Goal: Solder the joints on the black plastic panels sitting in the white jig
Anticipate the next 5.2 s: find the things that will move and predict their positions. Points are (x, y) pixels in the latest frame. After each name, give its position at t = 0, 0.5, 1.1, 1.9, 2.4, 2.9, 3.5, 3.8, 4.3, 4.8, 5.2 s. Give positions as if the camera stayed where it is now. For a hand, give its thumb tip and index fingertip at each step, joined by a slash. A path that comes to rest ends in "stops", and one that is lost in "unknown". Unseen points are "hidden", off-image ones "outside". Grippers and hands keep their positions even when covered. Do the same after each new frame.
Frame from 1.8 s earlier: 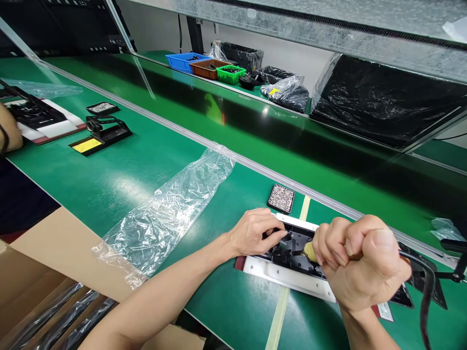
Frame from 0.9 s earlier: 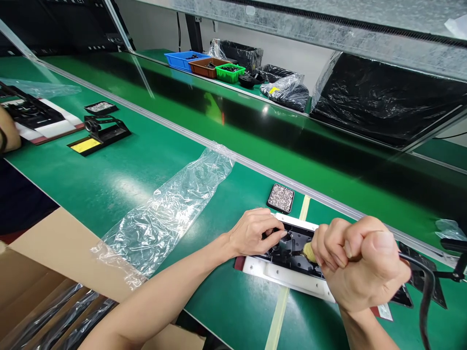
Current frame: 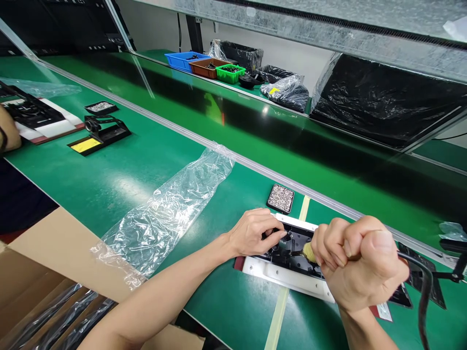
soldering iron with yellow handle: (309, 252) (309, 252) (309, 252) (310, 251) (310, 252) (308, 251) (293, 249) (290, 249) (291, 249) (294, 249) (295, 250)
left hand: (286, 232)/(282, 235) (286, 232)/(283, 234) (286, 232)/(283, 234) (289, 232)/(284, 234) (288, 232)/(284, 234) (287, 232)/(284, 234) (273, 231)/(271, 232) (270, 230)/(268, 232) (271, 232)/(270, 233) stops
right hand: (369, 222)/(351, 255) (367, 220)/(352, 254) (368, 222)/(352, 255) (362, 227)/(353, 255) (366, 224)/(352, 255) (368, 221)/(349, 254) (331, 226)/(314, 250) (327, 229)/(310, 251) (331, 228)/(314, 251) (334, 225)/(319, 253) (336, 225)/(321, 253)

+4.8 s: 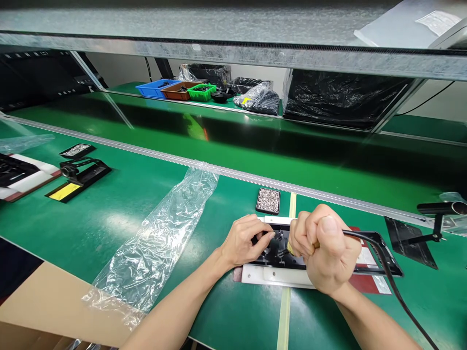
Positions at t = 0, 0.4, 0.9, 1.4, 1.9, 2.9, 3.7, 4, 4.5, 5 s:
soldering iron with yellow handle: (290, 247) (292, 248) (293, 248) (295, 247) (297, 247) (300, 245) stops
left hand: (273, 234)/(273, 235) (274, 234)/(273, 235) (276, 233)/(275, 234) (278, 233)/(277, 235) (279, 232)/(278, 234) (282, 232)/(280, 234) stops
right hand: (321, 215)/(315, 245) (323, 214)/(316, 245) (326, 214)/(320, 244) (330, 211)/(324, 243) (332, 210)/(325, 242) (340, 208)/(332, 240) (346, 204)/(337, 239) stops

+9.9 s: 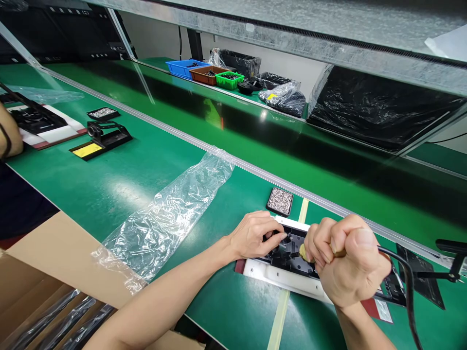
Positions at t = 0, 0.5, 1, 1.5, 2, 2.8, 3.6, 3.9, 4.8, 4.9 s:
soldering iron with yellow handle: (304, 251) (304, 251) (303, 250) (305, 252) (308, 253) (317, 242) (312, 254) stops
left hand: (286, 235)/(282, 237) (286, 235)/(282, 237) (286, 235)/(282, 236) (285, 235)/(282, 236) (283, 235)/(280, 236) (276, 234)/(276, 236) (284, 234)/(281, 237) (286, 234)/(283, 237) stops
right hand: (360, 222)/(338, 252) (357, 222)/(337, 251) (354, 219)/(336, 248) (354, 227)/(337, 253) (376, 227)/(356, 259) (385, 205)/(372, 240) (375, 217)/(361, 258) (373, 222)/(361, 263) (375, 225)/(359, 267) (373, 225)/(358, 267)

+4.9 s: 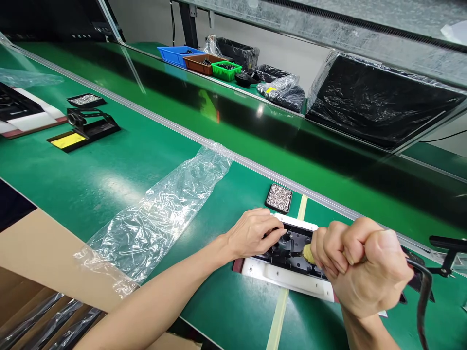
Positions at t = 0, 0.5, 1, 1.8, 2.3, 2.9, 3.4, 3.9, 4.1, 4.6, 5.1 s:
soldering iron with yellow handle: (309, 254) (308, 251) (305, 252) (326, 235) (312, 234) (304, 232) (297, 230) stops
left hand: (285, 230)/(281, 234) (282, 230)/(279, 233) (281, 230)/(278, 233) (278, 227)/(276, 231) (275, 227)/(274, 232) (273, 228)/(274, 232) (268, 228)/(269, 232) stops
right hand: (373, 223)/(356, 264) (364, 222)/(351, 260) (361, 233)/(349, 266) (414, 201)/(388, 240) (378, 198)/(358, 235) (353, 201)/(336, 234) (337, 197)/(320, 226) (331, 197)/(316, 225) (331, 196)/(316, 225) (336, 196)/(320, 223) (330, 197)/(315, 222)

